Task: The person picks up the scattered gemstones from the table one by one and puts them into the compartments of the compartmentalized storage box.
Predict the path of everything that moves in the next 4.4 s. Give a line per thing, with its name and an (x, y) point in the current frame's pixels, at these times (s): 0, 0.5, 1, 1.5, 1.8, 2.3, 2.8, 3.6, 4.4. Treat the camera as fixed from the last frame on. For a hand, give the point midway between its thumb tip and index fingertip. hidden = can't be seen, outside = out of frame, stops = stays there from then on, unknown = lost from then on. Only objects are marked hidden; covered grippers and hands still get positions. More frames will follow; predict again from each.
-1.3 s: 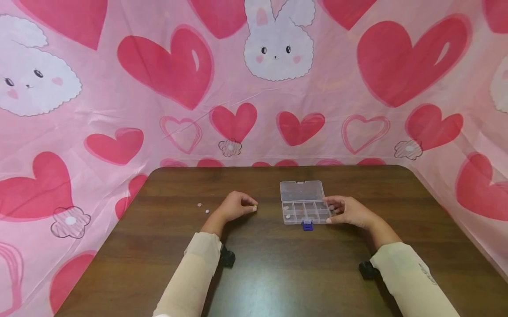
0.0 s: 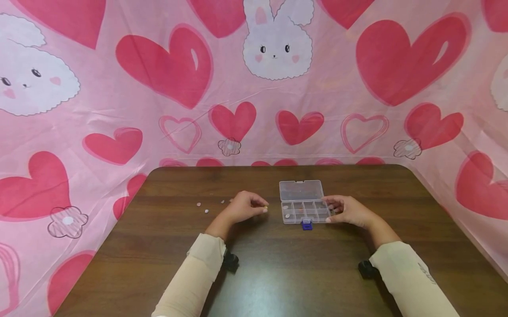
yellow gemstone: (265, 208) (272, 208) (279, 208) (285, 208) (289, 209) (296, 209) (299, 212) (302, 217) (302, 217)
left hand: (267, 210) (273, 210) (281, 211) (287, 211) (291, 212) (298, 213) (302, 215) (301, 215) (289, 213)

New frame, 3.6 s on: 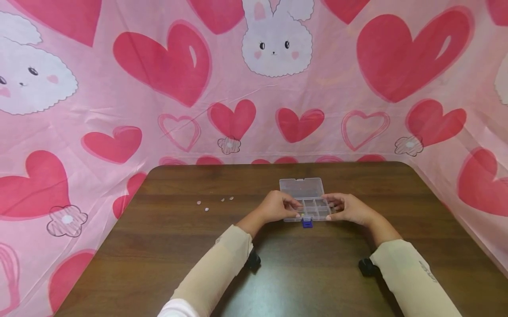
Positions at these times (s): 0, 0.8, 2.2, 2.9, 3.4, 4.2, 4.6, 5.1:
left hand: (301, 213) (289, 211) (264, 212) (248, 213) (235, 213) (214, 214) (210, 214) (205, 212)

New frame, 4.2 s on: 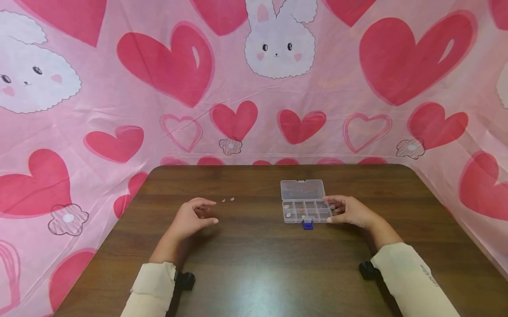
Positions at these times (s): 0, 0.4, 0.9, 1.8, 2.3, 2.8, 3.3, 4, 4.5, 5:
white gemstone: (207, 210) (207, 210) (207, 210) (208, 211) (213, 209) (219, 206) (227, 204) (237, 205) (247, 206) (255, 207)
left hand: (215, 214) (211, 214) (206, 213) (208, 212) (212, 210) (220, 206) (228, 204) (238, 205) (248, 207) (256, 208)

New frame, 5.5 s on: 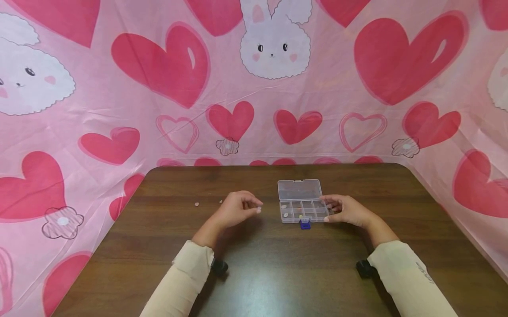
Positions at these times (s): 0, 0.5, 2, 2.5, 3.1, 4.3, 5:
white gemstone: (259, 210) (268, 210) (292, 207) (300, 206) (306, 206) hidden (305, 206)
left hand: (260, 210) (269, 210) (294, 208) (302, 208) (309, 207) (311, 205) (301, 203)

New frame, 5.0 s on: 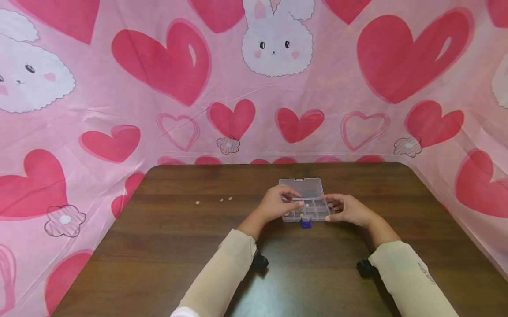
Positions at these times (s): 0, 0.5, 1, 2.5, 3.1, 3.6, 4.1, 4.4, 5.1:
left hand: (302, 202) (293, 205) (283, 205) (255, 204) (242, 206) (231, 207) (218, 207) (210, 206) (197, 204)

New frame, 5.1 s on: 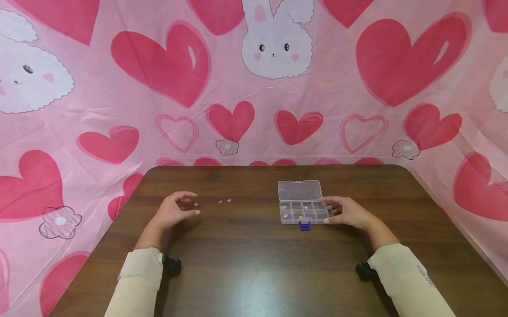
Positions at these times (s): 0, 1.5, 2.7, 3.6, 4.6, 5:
pale pink gemstone: (196, 204) (196, 206) (197, 206) (205, 203) (224, 204) (233, 205)
left hand: (196, 206) (195, 207) (196, 207) (205, 204) (224, 206) (232, 207)

